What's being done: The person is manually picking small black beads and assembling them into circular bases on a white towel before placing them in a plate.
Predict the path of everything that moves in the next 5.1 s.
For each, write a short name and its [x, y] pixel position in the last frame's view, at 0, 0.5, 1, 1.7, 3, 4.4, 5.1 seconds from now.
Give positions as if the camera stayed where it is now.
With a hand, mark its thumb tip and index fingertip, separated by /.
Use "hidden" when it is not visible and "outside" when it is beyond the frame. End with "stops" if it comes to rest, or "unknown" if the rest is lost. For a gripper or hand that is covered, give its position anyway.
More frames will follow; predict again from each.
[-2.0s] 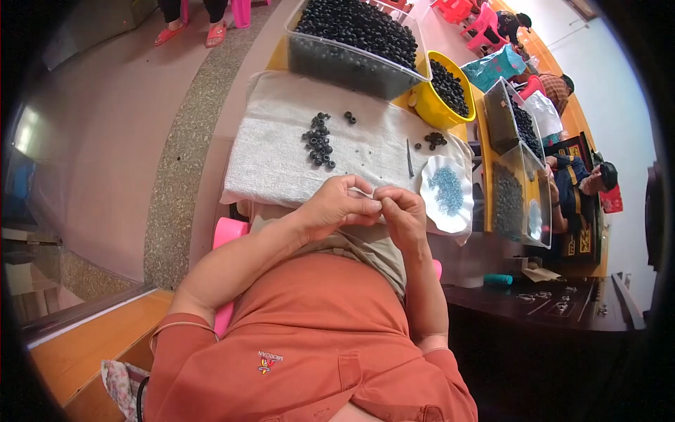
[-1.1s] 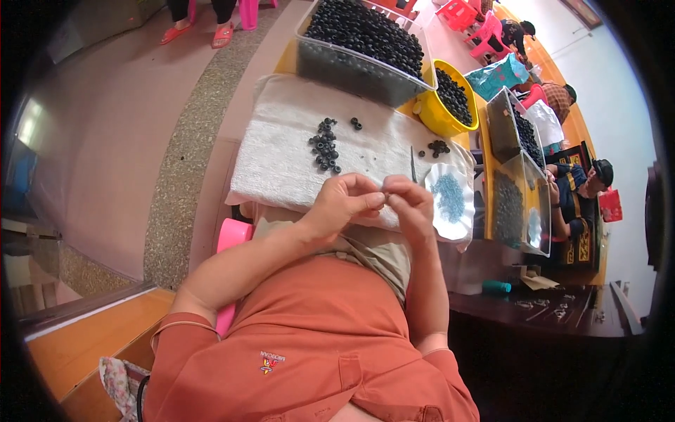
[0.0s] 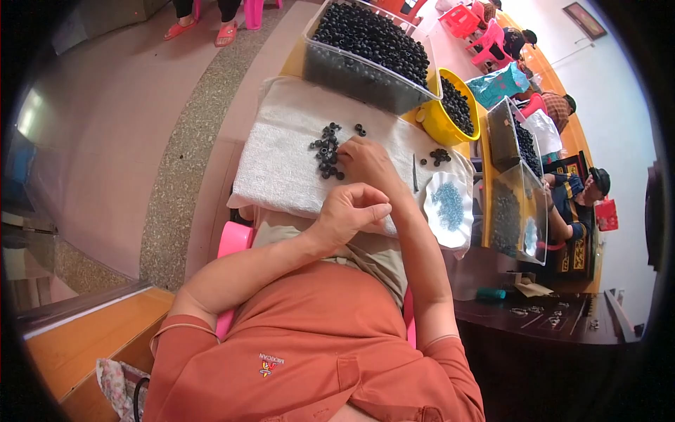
black round bead base: [389, 206] [386, 202] [383, 201] [381, 196] [380, 203] [375, 199] [375, 201]
left hand: [386, 208]/[386, 203] [382, 204]/[382, 199] [380, 203]/[379, 198] [378, 200]/[377, 195] [378, 200]/[374, 194] [371, 198]/[366, 190] [373, 199]/[366, 192]
right hand: [344, 157]/[343, 154] [353, 164]/[351, 159] [347, 170]/[343, 161] [348, 167]/[342, 161] [389, 204]/[385, 201] [369, 210]/[377, 190] [370, 207]/[390, 184]

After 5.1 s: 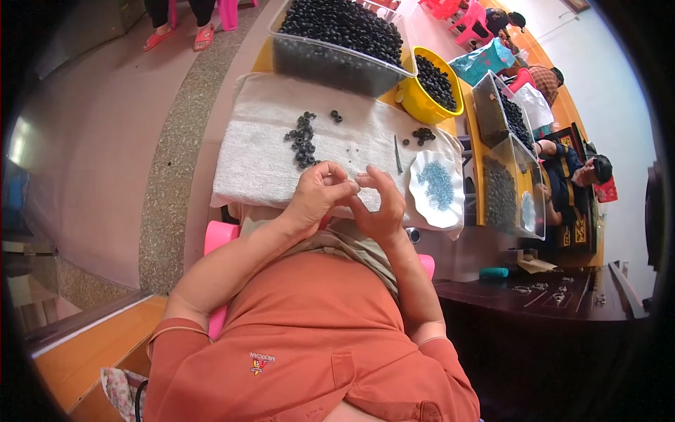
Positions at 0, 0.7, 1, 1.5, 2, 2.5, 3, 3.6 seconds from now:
black round bead base: [355, 187] [377, 184] hidden hidden hidden hidden hidden hidden
black round bead base: hidden [318, 164] [318, 164] [318, 164] [340, 160] [355, 183] [355, 185] [361, 188]
left hand: [353, 184]/[346, 178] [352, 187]/[347, 179] [354, 190]/[351, 185] [373, 214]/[368, 210] [362, 193]/[354, 193] [352, 186]/[349, 178] [349, 181]/[349, 178] [348, 181]/[348, 178]
right hand: [352, 193]/[368, 167] [377, 190]/[374, 177] [443, 111]/[450, 95] [339, 169]/[337, 154] [340, 169]/[343, 158] [354, 195]/[352, 181] [353, 195]/[349, 180] [354, 197]/[358, 180]

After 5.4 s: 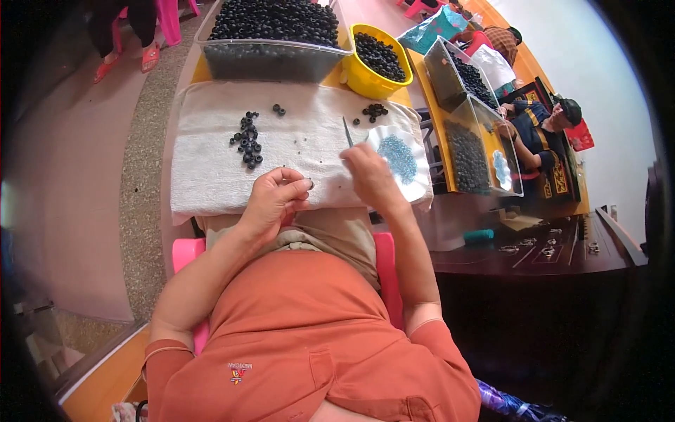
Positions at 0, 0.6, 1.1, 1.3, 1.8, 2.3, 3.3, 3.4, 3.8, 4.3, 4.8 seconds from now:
left hand: [307, 182]/[303, 181] [312, 185]/[308, 180] [314, 187]/[311, 182] [315, 192]/[314, 185] [315, 194]/[313, 187] [308, 176]/[302, 174] [319, 183]/[310, 179] [318, 182]/[310, 179] [315, 180]/[308, 179] stops
right hand: [356, 161]/[350, 157] [324, 183]/[321, 182] [324, 185]/[322, 189] [328, 188]/[326, 192] [325, 196]/[323, 195] [318, 171]/[312, 169] [271, 138]/[269, 135] [271, 139]/[271, 135] [280, 142]/[276, 140] [286, 146]/[286, 144] [284, 152]/[279, 148]

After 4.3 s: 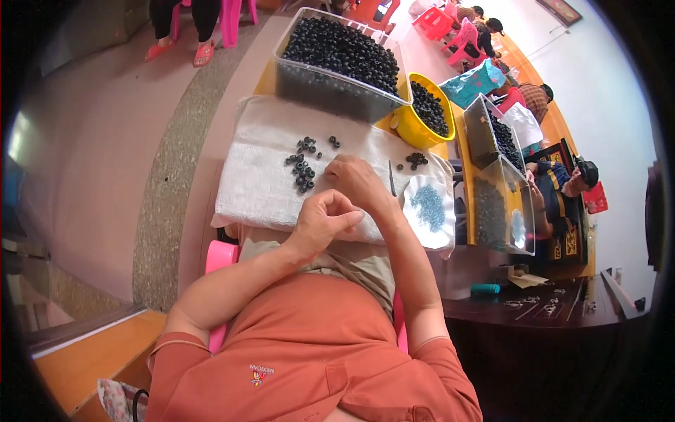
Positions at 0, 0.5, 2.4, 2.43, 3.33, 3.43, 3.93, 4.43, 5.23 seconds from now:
small black bead cap: [326, 175] hidden [365, 216] [365, 216] [363, 222] [363, 223] hidden hidden hidden
right hand: [333, 176]/[333, 174] [331, 182]/[326, 177] [369, 217]/[365, 212] [369, 217]/[365, 212] [366, 222]/[364, 222] [366, 223]/[363, 224] [361, 227]/[355, 217] [349, 229]/[354, 207] [357, 227]/[373, 195]

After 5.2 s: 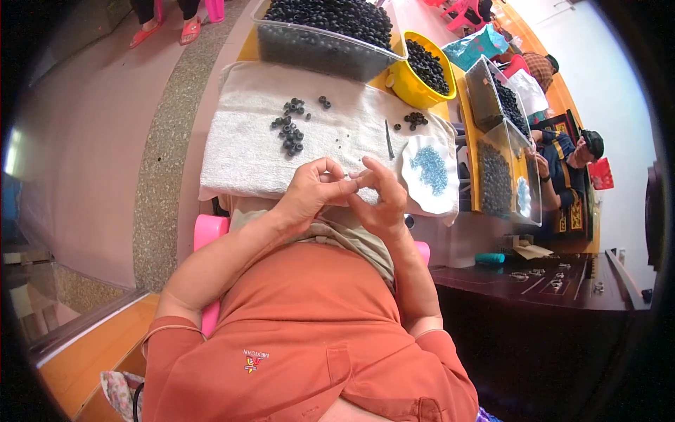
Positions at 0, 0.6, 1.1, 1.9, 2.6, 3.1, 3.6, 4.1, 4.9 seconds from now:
black round bead base: hidden hidden hidden hidden hidden hidden [304, 112] [332, 139] [344, 171]
left hand: [350, 182]/[342, 178] [349, 174]/[344, 173] [347, 176]/[340, 174] [347, 178]/[342, 174] [347, 176]/[341, 172] [346, 174]/[340, 172] [346, 174]/[339, 171] [327, 154]/[326, 150] [337, 166]/[338, 164]
right hand: [352, 191]/[367, 155] [349, 184]/[356, 162] [442, 87]/[448, 80] [326, 114]/[329, 100] [323, 122]/[324, 113] [313, 125]/[315, 117] [303, 118]/[307, 108] [336, 146]/[336, 135] [340, 179]/[343, 164]

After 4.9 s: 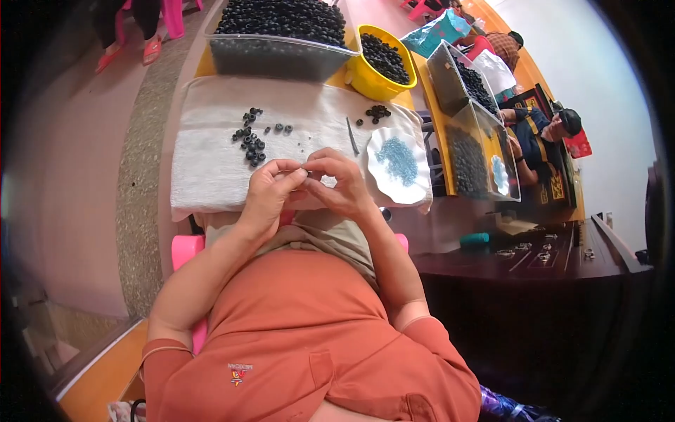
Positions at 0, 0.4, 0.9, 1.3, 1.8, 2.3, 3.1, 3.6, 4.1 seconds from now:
right hand: [305, 183]/[306, 167] [316, 189]/[317, 176] [396, 181]/[394, 178] [395, 179]/[392, 179] [390, 180]/[390, 176] [391, 180]/[392, 176] [407, 186]/[406, 180] [392, 177]/[390, 177] [390, 174]/[390, 175]

